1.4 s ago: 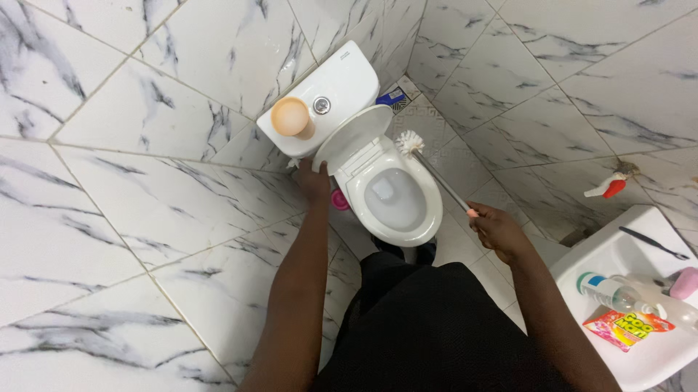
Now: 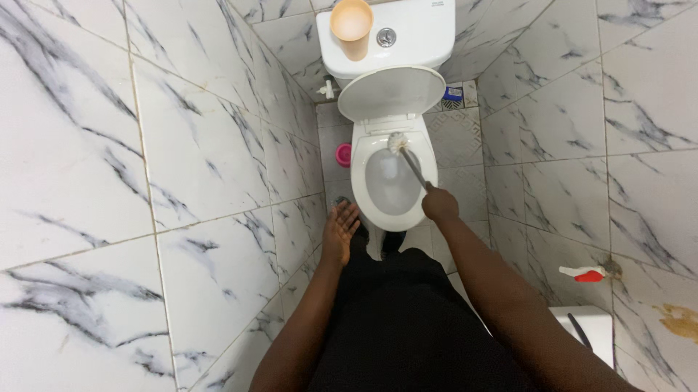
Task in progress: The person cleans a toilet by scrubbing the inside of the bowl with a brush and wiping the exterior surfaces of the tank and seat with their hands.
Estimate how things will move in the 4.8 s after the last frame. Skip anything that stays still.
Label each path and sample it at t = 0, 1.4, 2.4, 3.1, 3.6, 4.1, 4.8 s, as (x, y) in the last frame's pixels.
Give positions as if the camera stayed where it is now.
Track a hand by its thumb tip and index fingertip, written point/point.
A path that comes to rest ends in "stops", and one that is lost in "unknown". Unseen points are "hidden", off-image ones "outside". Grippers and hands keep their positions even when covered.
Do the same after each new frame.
toilet brush with white bristles and metal handle: (412, 166) (399, 166) (392, 171) (399, 165) (405, 165) (397, 170) (413, 174)
left hand: (332, 209)/(345, 202) (318, 201)/(338, 193) (313, 206)/(336, 199) (317, 204)/(340, 198) (315, 205)/(339, 200) (320, 207)/(343, 202) (320, 212)/(343, 205)
right hand: (429, 196)/(427, 182) (411, 200)/(412, 186) (410, 203)/(412, 190) (408, 198)/(410, 186) (415, 198)/(416, 184) (412, 200)/(415, 186) (422, 203)/(428, 188)

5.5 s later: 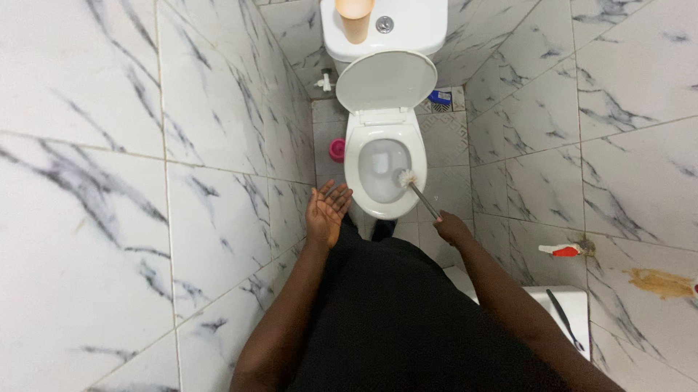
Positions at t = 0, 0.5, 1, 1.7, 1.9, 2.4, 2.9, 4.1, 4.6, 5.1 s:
toilet brush with white bristles and metal handle: (422, 197) (409, 191) (399, 209) (407, 222) (412, 219) (433, 202) (429, 180) (463, 117) (473, 73) (469, 35)
white toilet seat ring: (351, 171) (351, 171) (351, 171) (351, 171) (351, 171) (351, 171) (351, 171) (347, 142) (360, 127) (362, 93)
left hand: (312, 188)/(334, 182) (300, 193)/(322, 184) (302, 199)/(324, 192) (327, 222)/(345, 221) (336, 222)/(352, 222) (353, 226)/(353, 227) (354, 213)/(353, 216) (347, 157)/(356, 161) (348, 123)/(357, 135) (354, 87)/(357, 100)
right hand: (434, 220)/(441, 213) (421, 217)/(426, 215) (411, 235)/(421, 230) (416, 259)/(424, 255) (420, 254)/(428, 252) (423, 248)/(426, 244) (407, 215)/(412, 211) (428, 158)/(434, 153) (433, 118)/(438, 111) (429, 84)/(436, 77)

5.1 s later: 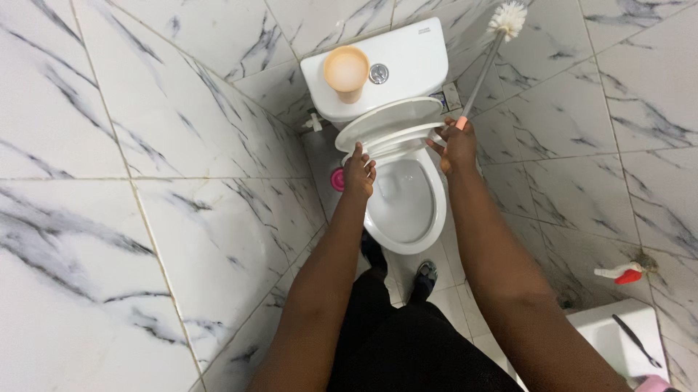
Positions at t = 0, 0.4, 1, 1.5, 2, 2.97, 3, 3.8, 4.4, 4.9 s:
toilet brush with white bristles and metal handle: (485, 71) (489, 59) (464, 213) (464, 213) (473, 252) (422, 254) (422, 255) (397, 227) (389, 212) (391, 221)
white toilet seat ring: (368, 145) (350, 135) stops
left hand: (358, 143)/(363, 152) (354, 151)/(349, 153) (369, 202)/(372, 195) (395, 269)/(401, 256) (395, 287)/(400, 271) (377, 298)/(379, 278) (376, 298)/(378, 278) (365, 298)/(368, 278) (356, 301)/(359, 280) (353, 301)/(355, 280)
right hand: (447, 131)/(452, 120) (448, 124)/(455, 111) (483, 251)/(483, 244) (486, 243)/(478, 224) (499, 284)/(491, 264) (453, 282)/(450, 275) (453, 282)/(452, 276) (421, 253)/(411, 235) (415, 234)/(406, 218) (417, 243)/(413, 230)

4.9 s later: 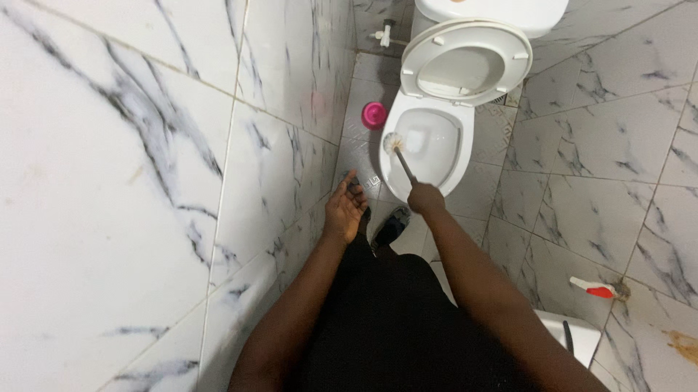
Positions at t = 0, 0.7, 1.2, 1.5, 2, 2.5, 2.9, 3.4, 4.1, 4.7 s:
toilet brush with white bristles and metal handle: (404, 163) (445, 225) (457, 229) (457, 233) (457, 217) (430, 204) (433, 188) (405, 186) (414, 197) (409, 190)
left hand: (345, 182)/(354, 172) (359, 195)/(370, 185) (374, 203)/(385, 194) (373, 206)/(385, 197) (369, 212)/(380, 200) (372, 197)/(384, 187) (366, 185)/(378, 179) (365, 176)/(378, 172) (360, 181)/(373, 173) (359, 177)/(372, 170)
right hand: (415, 194)/(418, 183) (466, 260)/(457, 236) (464, 265)/(462, 246) (472, 267)/(470, 249) (465, 249)/(465, 233) (441, 233)/(442, 227) (436, 214)/(438, 217) (415, 213)/(416, 210) (426, 224)/(426, 212) (419, 214)/(423, 209)

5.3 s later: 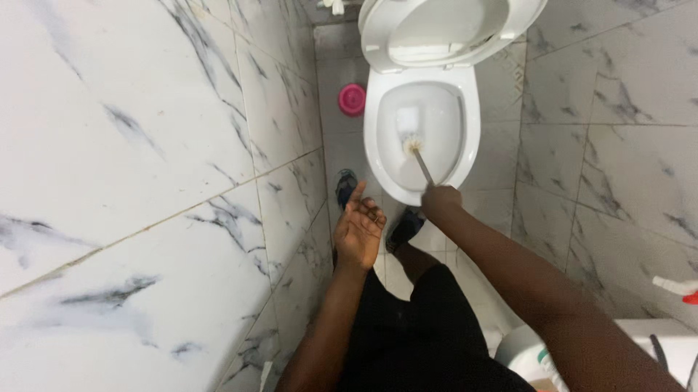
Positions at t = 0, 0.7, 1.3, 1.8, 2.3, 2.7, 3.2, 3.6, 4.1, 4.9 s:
toilet brush with white bristles and metal handle: (421, 164) (415, 132) (419, 140) (417, 135) (417, 159) (415, 150) (447, 198) (448, 188) (457, 165) (483, 165)
left hand: (348, 205)/(363, 184) (359, 212)/(376, 193) (356, 202)/(372, 179) (337, 190)/(352, 168) (339, 189)/(352, 165) (343, 189)/(357, 167) (344, 186)/(358, 166) (337, 217)/(355, 194) (320, 222)/(345, 191) (261, 248)/(293, 199)
right hand: (433, 204)/(435, 187) (425, 173)/(430, 164) (426, 177)/(430, 165) (417, 174)/(421, 165) (435, 189)/(436, 176) (431, 170)/(431, 165) (476, 251)/(478, 232) (435, 235)/(431, 233) (448, 199)/(445, 196) (506, 173)/(503, 176)

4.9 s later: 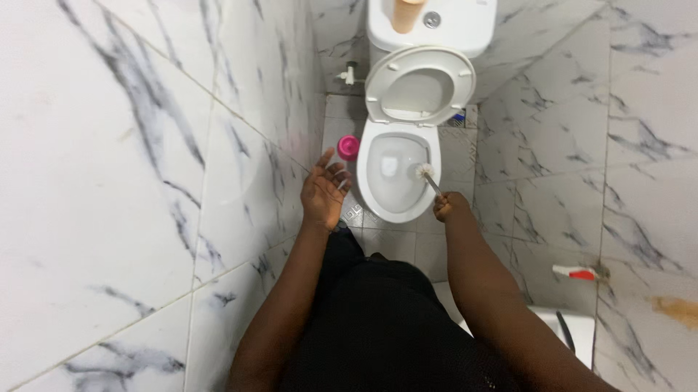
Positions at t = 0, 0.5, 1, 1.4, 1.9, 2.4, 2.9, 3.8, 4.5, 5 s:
toilet brush with white bristles and metal handle: (433, 185) (435, 150) (427, 145) (398, 145) (395, 159) (393, 170) (396, 174) (392, 182) (395, 195) (409, 205)
left hand: (315, 167)/(332, 151) (325, 189)/(344, 177) (334, 183)/(355, 169) (329, 178)/(350, 162) (324, 179)/(344, 160) (323, 196)/(344, 176) (311, 205)/(326, 180) (247, 202)/(268, 174) (278, 211)/(300, 187) (315, 213)/(335, 194)
right hand: (447, 191)/(445, 192) (448, 156)/(445, 157) (421, 147)/(417, 150) (412, 150)/(406, 152) (406, 170)/(411, 175) (415, 181)/(416, 180) (414, 183)/(418, 182) (413, 189)/(415, 188) (419, 212)/(420, 209) (429, 221)/(429, 218)

